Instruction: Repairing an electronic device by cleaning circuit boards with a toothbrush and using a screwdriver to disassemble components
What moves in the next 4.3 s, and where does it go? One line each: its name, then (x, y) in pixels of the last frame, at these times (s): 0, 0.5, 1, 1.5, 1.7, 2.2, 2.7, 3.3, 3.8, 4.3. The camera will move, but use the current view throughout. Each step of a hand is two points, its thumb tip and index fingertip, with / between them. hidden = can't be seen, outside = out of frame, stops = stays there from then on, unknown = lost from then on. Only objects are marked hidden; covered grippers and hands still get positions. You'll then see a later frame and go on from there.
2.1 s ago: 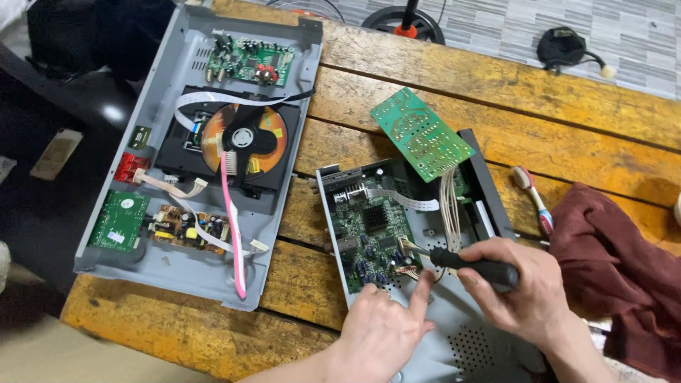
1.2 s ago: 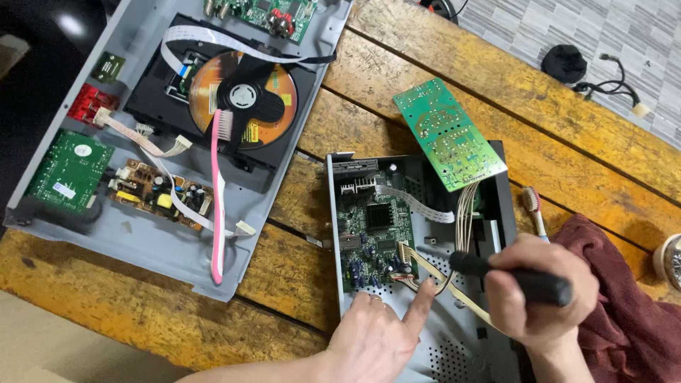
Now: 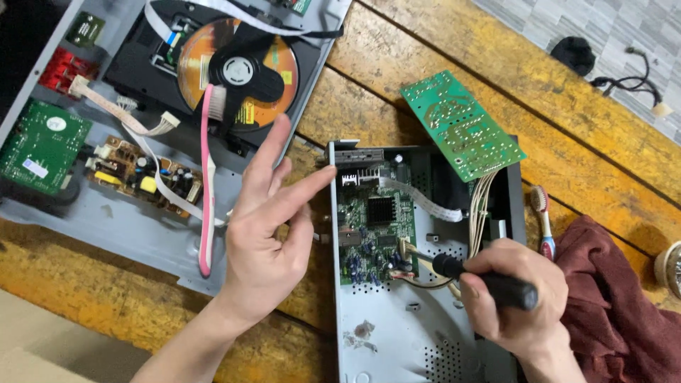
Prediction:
black-handled screwdriver: (468, 272) (495, 288) (475, 284) (492, 268) (498, 270) (457, 293) (455, 273) (472, 260) (473, 242) (467, 244)
left hand: (301, 205)/(325, 173) (319, 205)/(341, 186) (341, 211)/(339, 159) (341, 211)/(346, 162) (343, 210)/(348, 162) (344, 212)/(358, 170) (346, 213)/(364, 173) (379, 229)/(370, 235) (383, 227)/(358, 245) (375, 225)/(368, 236)
right hand: (472, 279)/(473, 267) (490, 293)/(491, 279) (482, 284)/(483, 271) (493, 271)/(493, 257) (505, 273)/(503, 262) (449, 298)/(455, 285) (456, 274)/(463, 263) (463, 257)/(474, 249) (457, 246)/(476, 234) (460, 256)/(469, 239)

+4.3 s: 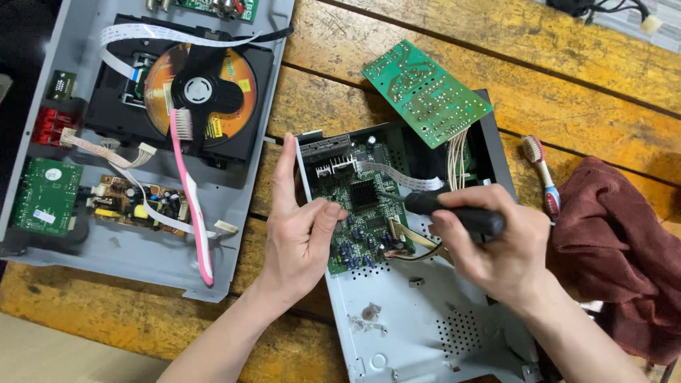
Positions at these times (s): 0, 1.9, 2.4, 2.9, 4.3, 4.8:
black-handled screwdriver: (441, 209) (446, 279) (420, 286) (408, 286) (430, 202) (490, 205)
right hand: (434, 221)/(443, 203) (444, 283)/(441, 277) (415, 284)/(415, 279) (404, 290)/(403, 277) (432, 220)/(434, 199) (509, 230)/(515, 201)

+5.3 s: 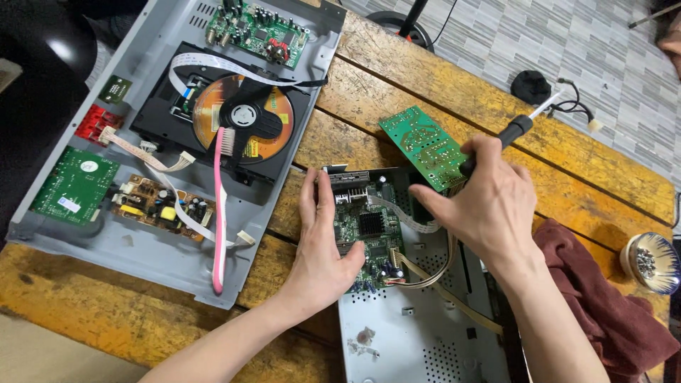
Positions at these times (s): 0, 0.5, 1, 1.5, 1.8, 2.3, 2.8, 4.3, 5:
black-handled screwdriver: (509, 134) (568, 162) (597, 245) (562, 254) (642, 272) (586, 280) (574, 263) (592, 240) (582, 242)
power supply circuit board with green underside and cream wires: (428, 148) (459, 158) (477, 202) (459, 205) (458, 204) (458, 204) (458, 204) (458, 204) (435, 222)
left hand: (359, 242)/(323, 169) (358, 243)/(321, 172) (361, 243)/(323, 172) (362, 243)/(323, 172) (362, 243)/(324, 171) (365, 244)/(327, 171) (365, 244)/(330, 172) (437, 219)/(494, 193) (494, 268)/(522, 286)
right hand: (416, 188)/(471, 150) (457, 199)/(515, 171) (472, 258)/(540, 250) (442, 291)/(511, 258) (654, 325)/(638, 282) (661, 291)/(627, 286) (622, 254)/(618, 269) (634, 240)/(608, 254) (631, 252)/(609, 249)

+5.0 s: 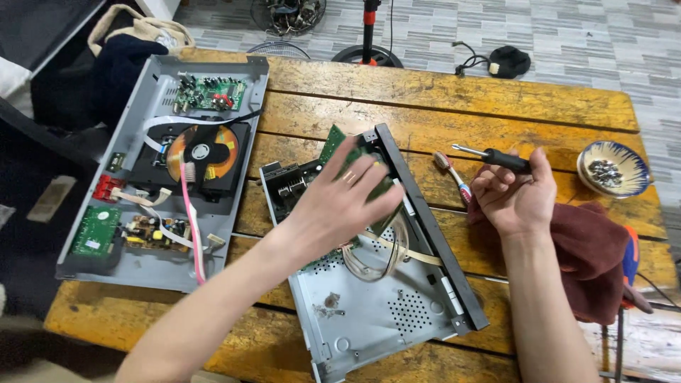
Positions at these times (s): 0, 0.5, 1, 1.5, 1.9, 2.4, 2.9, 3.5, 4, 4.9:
black-handled screwdriver: (496, 157) (490, 157) (442, 200) (419, 205) (415, 201) (416, 201) (425, 201) (420, 200) (418, 201) (485, 170)
power supply circuit board with green underside and cream wires: (360, 179) (300, 248) (317, 251) (317, 248) (317, 249) (317, 247) (323, 253) (325, 255) (326, 256) (324, 243)
left hand: (379, 187)/(397, 191) (318, 292)/(274, 278) (328, 291)/(286, 252) (321, 286)/(282, 248) (322, 286)/(283, 245) (268, 285)/(265, 239) (274, 274)/(286, 248) (273, 275)/(288, 250) (285, 285)/(293, 254) (296, 288)/(291, 259)
right hand: (541, 151)/(515, 154) (532, 145)/(512, 157) (468, 192)/(457, 184) (444, 180)/(434, 187) (435, 181)/(429, 185) (434, 180)/(429, 185) (449, 179)/(438, 185) (444, 180)/(436, 185) (442, 180)/(432, 185) (514, 160)/(507, 157)

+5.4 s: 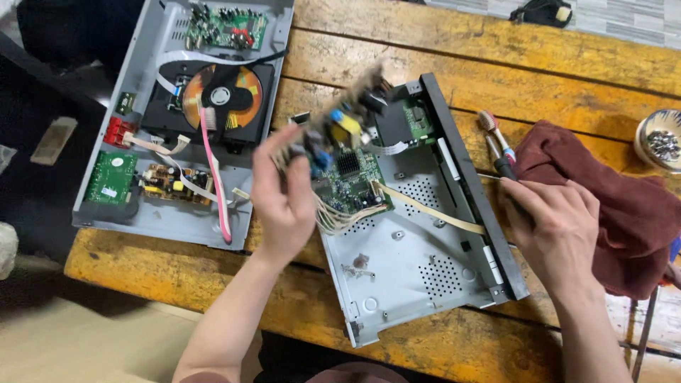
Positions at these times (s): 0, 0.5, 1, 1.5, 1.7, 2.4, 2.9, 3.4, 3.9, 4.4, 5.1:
black-handled screwdriver: (509, 176) (489, 180) (489, 180) (489, 180) (489, 180) (494, 176) (487, 354) (399, 332) (429, 357) (413, 318) (409, 315)
power supply circuit board with green underside and cream wires: (335, 126) (324, 126) (325, 129) (332, 133) (332, 135) (324, 132) (327, 129) (328, 129) (328, 134) (327, 140) (324, 143)
left hand: (305, 159)/(296, 133) (290, 148)/(284, 128) (291, 142)/(282, 120) (296, 146)/(281, 121) (283, 151)/(271, 125) (294, 152)/(273, 126) (297, 150)/(276, 124) (297, 150)/(277, 125) (300, 152)/(279, 127) stops
right hand: (501, 197)/(503, 183) (587, 243)/(588, 232) outside outside outside (501, 191)/(510, 197) (491, 335)/(496, 322) (411, 365)/(428, 367) outside (426, 319)/(428, 317) (422, 321)/(427, 314)

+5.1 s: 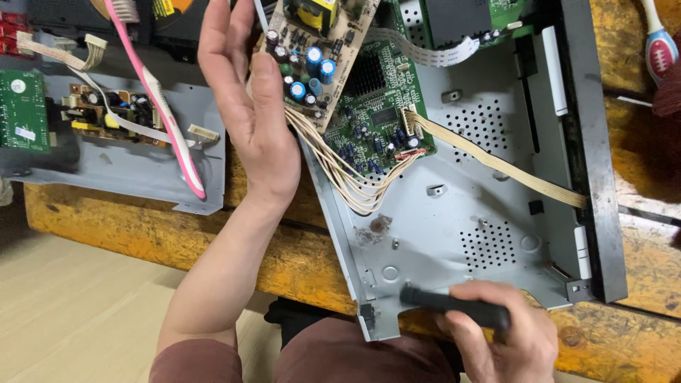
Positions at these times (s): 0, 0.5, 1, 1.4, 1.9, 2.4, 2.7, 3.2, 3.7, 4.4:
black-handled screwdriver: (434, 301) (484, 360) (525, 354) (464, 301) (486, 318) (569, 317) (566, 303) (505, 305) (529, 315) (531, 317)
power supply circuit board with green underside and cream wires: (312, 32) (317, 27) (317, 26) (312, 22) (314, 23) (317, 22) (320, 21) (328, 17) (337, 20) (337, 20)
left hand: (261, 66)/(218, 5) (260, 61)/(216, 1) (248, 60)/outside (242, 63)/(199, 3) (252, 60)/(200, 3) (256, 67)/(204, 8) (261, 66)/(201, 10) (263, 70)/(210, 16) (474, 237)/(489, 202) (520, 211)/(539, 226)
right hand: (451, 310)/(458, 295) (467, 295)/(469, 287) (504, 382)/(517, 376) (453, 293)/(473, 296) (452, 341)/(462, 341) (549, 353)/(564, 366) (566, 344)/(581, 336) (494, 312)/(523, 310) (541, 331)/(545, 332) (550, 341)/(551, 339)

